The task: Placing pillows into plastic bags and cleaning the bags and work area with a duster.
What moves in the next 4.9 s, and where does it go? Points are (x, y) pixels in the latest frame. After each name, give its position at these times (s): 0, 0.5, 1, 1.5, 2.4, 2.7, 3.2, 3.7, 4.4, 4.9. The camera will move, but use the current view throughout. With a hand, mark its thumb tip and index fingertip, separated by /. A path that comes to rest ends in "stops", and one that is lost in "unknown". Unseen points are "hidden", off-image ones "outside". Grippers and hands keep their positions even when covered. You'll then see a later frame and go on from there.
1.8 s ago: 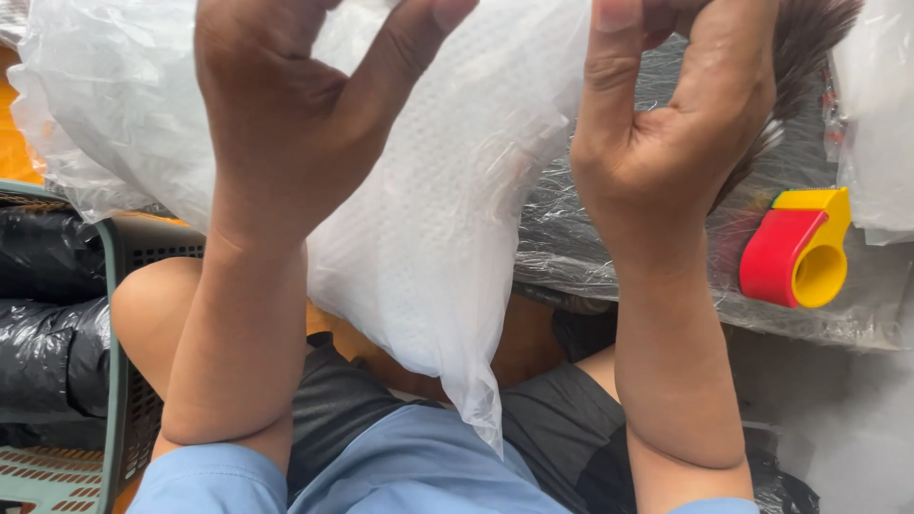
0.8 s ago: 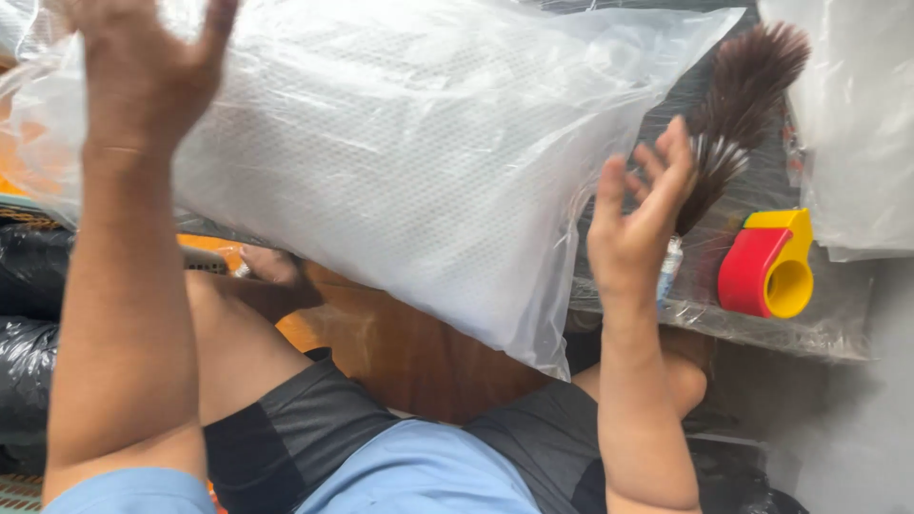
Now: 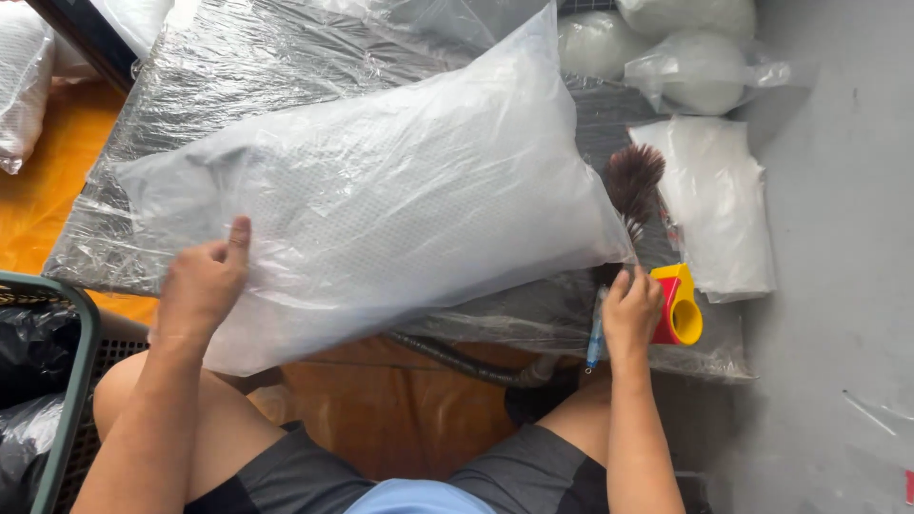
white pillow in clear plastic bag: (386, 207) (385, 195) (377, 195) (402, 169) (349, 191) (368, 194) (411, 207) (424, 220) (372, 125) (367, 126)
feather duster: (628, 228) (700, 224) (443, 177) (387, 269) (666, 249) (644, 209) (733, 197) (661, 178) (394, 223) (384, 210)
left hand: (237, 216)/(226, 265) (261, 162)/(233, 159) (228, 155)/(209, 153) (237, 196)/(212, 191) (272, 301)/(181, 241) (310, 354)/(268, 281) (283, 330)/(275, 281) (243, 194)/(233, 162) (139, 138)/(150, 165) (395, 270)/(340, 194)
right hand: (617, 275)/(635, 267) (653, 292)/(647, 293) (512, 251)/(508, 228) (480, 346)/(473, 304) (609, 324)/(627, 319) (592, 270)/(597, 276) (628, 254)/(647, 260) (594, 321)/(608, 298) (468, 308)/(474, 288) (475, 274)/(479, 255)

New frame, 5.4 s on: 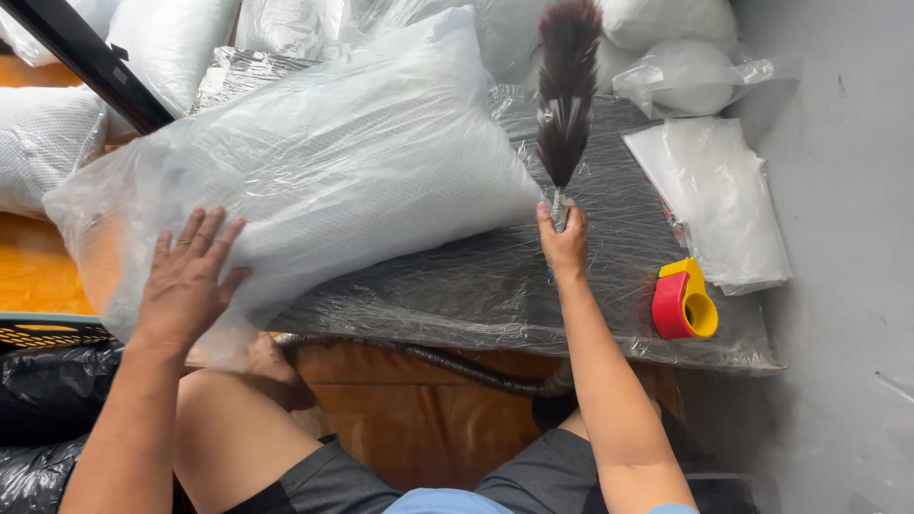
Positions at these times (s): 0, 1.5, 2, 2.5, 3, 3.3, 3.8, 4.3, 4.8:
white pillow in clear plastic bag: (321, 171) (391, 225) (363, 223) (343, 221) (299, 218) (347, 215) (355, 223) (356, 220) (371, 216)
feather duster: (564, 121) (517, 221) (520, 257) (541, 265) (564, 260) (433, 271) (463, 257) (516, 237) (271, 367)
right hand: (536, 209)/(554, 208) (469, 284)/(484, 295) (526, 336)/(513, 350) (535, 359)/(530, 366) (546, 343)/(547, 349) (450, 388)/(454, 362) (460, 377)/(469, 351) (490, 336)/(502, 314) (330, 438)/(327, 409)

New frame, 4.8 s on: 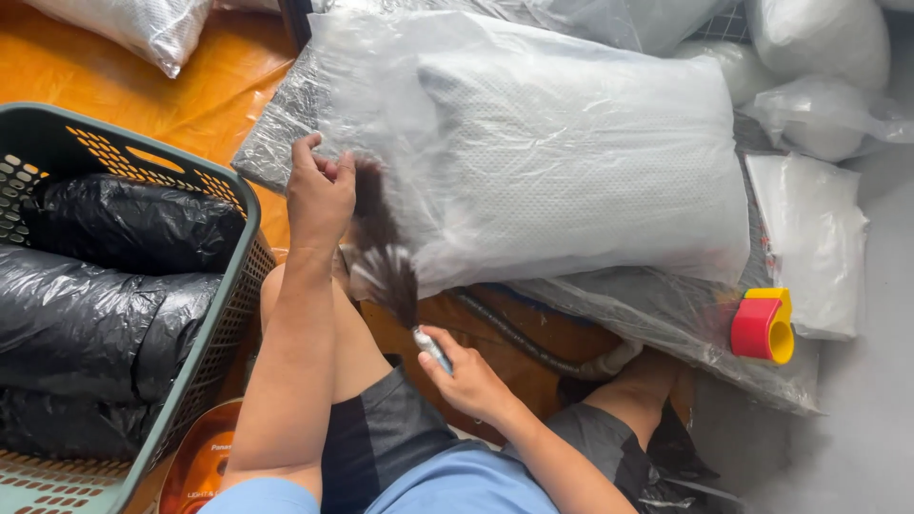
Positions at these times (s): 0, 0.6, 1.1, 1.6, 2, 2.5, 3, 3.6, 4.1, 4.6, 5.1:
white pillow in clear plastic bag: (536, 164) (548, 162) (549, 168) (545, 157) (551, 170) (544, 161) (531, 175) (517, 165) (524, 177) (563, 163) (576, 172)
feather duster: (388, 271) (465, 151) (385, 261) (524, 268) (487, 235) (426, 128) (572, 133) (552, 188) (574, 233) (497, 272) (731, 217)
left hand: (348, 157)/(321, 141) (354, 117)/(345, 119) (371, 118)/(359, 113) (389, 145)/(382, 144) (421, 214)/(409, 207) (430, 217)/(408, 212) (435, 220)/(414, 209) (426, 206)/(403, 202) (428, 223)/(410, 208) (460, 180)/(450, 176) (506, 238)/(468, 199)
right hand: (428, 356)/(424, 329) (465, 249)/(474, 221) (448, 350)/(437, 306) (565, 409)/(572, 361) (530, 356)/(546, 312) (471, 231)/(470, 194) (592, 236)/(594, 208) (547, 332)/(563, 293) (584, 356)/(600, 328) (553, 386)/(569, 353) (666, 310)/(688, 295)

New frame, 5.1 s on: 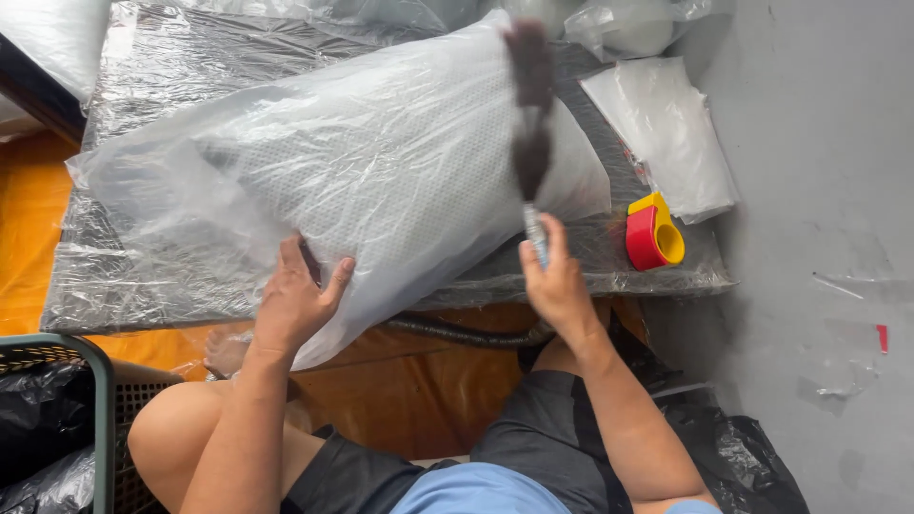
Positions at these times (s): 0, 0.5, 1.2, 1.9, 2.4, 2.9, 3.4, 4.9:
white pillow in clear plastic bag: (378, 171) (366, 195) (343, 207) (396, 205) (393, 220) (424, 171) (432, 177) (432, 177)
feather duster: (531, 140) (576, 71) (343, 190) (375, 412) (523, 165) (538, 64) (501, 251) (448, 385)
left hand: (351, 265)/(300, 246) (375, 290)/(332, 261) (323, 248)/(322, 247) (241, 202)/(190, 195) (290, 223)/(264, 220) (353, 268)/(343, 256) (296, 211)/(310, 226) (300, 209)/(316, 245)
right hand: (524, 250)/(539, 224) (585, 143)/(593, 138) (453, 277)/(445, 241) (498, 411)/(483, 382) (497, 286)/(506, 279) (563, 179)/(578, 188) (573, 330)/(597, 327) (538, 359)/(569, 359)

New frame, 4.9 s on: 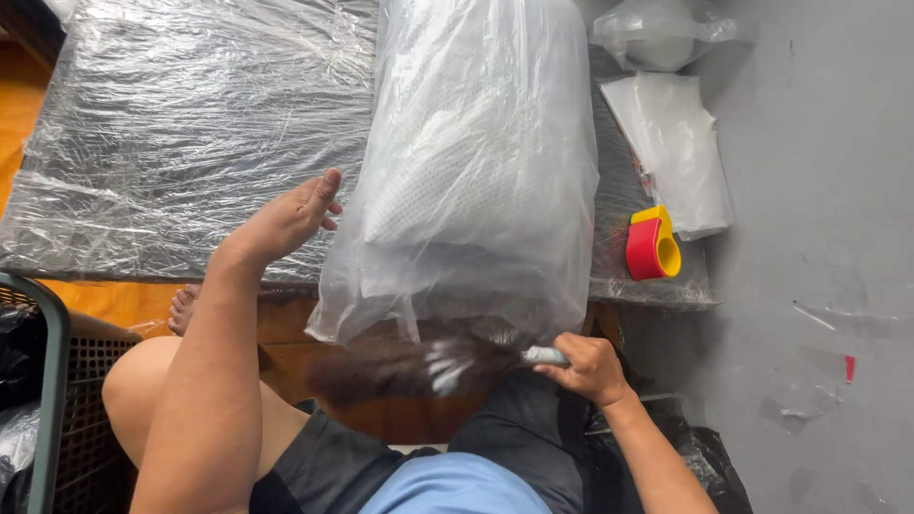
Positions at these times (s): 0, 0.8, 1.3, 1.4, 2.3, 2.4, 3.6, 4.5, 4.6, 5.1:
white pillow in clear plastic bag: (478, 150) (478, 150) (462, 185) (465, 192) (461, 208) (461, 208) (448, 207) (454, 198) (454, 194) (455, 190)
feather duster: (450, 367) (451, 371) (611, 182) (611, 185) (609, 193) stops
vacuum hose with gray nozzle: hidden hidden hidden hidden hidden hidden (472, 388) (394, 356) (395, 354) (387, 342)
left hand: (333, 170)/(335, 211) (354, 185)/(341, 191) (370, 220)/(342, 209) (369, 225)/(343, 217) (348, 350)/(298, 272) (329, 341)/(304, 276) (343, 289)/(311, 262) (349, 329)/(334, 327) (348, 318)/(322, 311) (338, 287)/(324, 292)
right hand: (537, 353)/(565, 357) (537, 364)/(565, 365) (603, 273)/(631, 251) (593, 267)/(630, 244) (562, 335)/(540, 344) (552, 334)/(540, 341) (480, 407)/(475, 377) (367, 356)/(378, 318) (371, 351)/(380, 318) (373, 342)/(383, 314)

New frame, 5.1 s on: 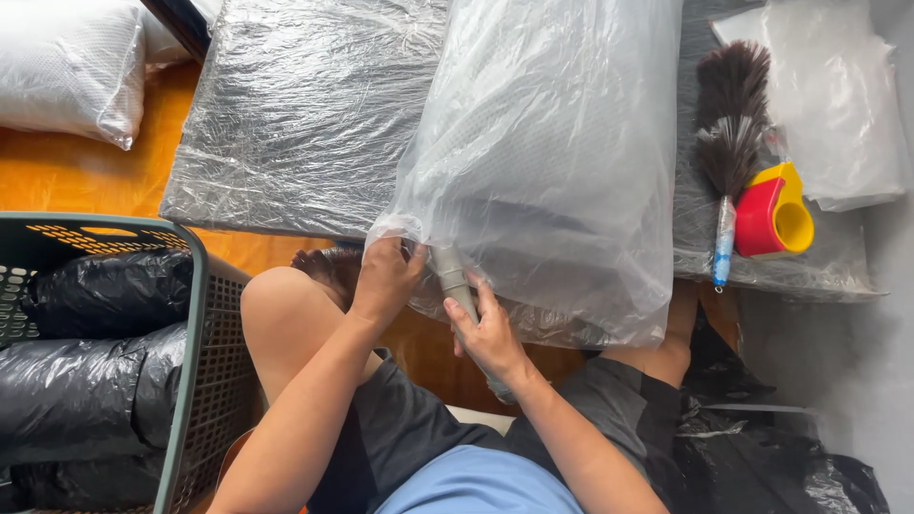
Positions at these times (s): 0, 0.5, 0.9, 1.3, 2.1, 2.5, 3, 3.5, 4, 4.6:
white pillow in clear plastic bag: (550, 157) (551, 160) (556, 158) (555, 148) (565, 152) (568, 154) (574, 150) (566, 150) (577, 156) (555, 153)
vacuum hose with gray nozzle: (461, 300) (462, 282) (471, 292) (472, 290) (500, 281) (506, 283) (510, 284) (507, 279) (507, 281) (496, 289)
left hand: (424, 246)/(412, 251) (421, 240)/(406, 270) (427, 249)/(411, 275) (436, 261)/(424, 278) (469, 295)/(447, 306) (422, 267)/(412, 269) (479, 263)/(470, 256) (475, 259)/(468, 248) (510, 243)/(494, 257) (495, 236)/(490, 237)
right hand: (450, 301)/(464, 278) (454, 294)/(503, 252) (456, 284)/(473, 263) (464, 284)/(484, 278) (494, 278)/(517, 285) (498, 276)/(520, 284) (495, 264)/(527, 272) (471, 253)/(519, 254) (500, 243)/(530, 256) (512, 261)/(526, 236)

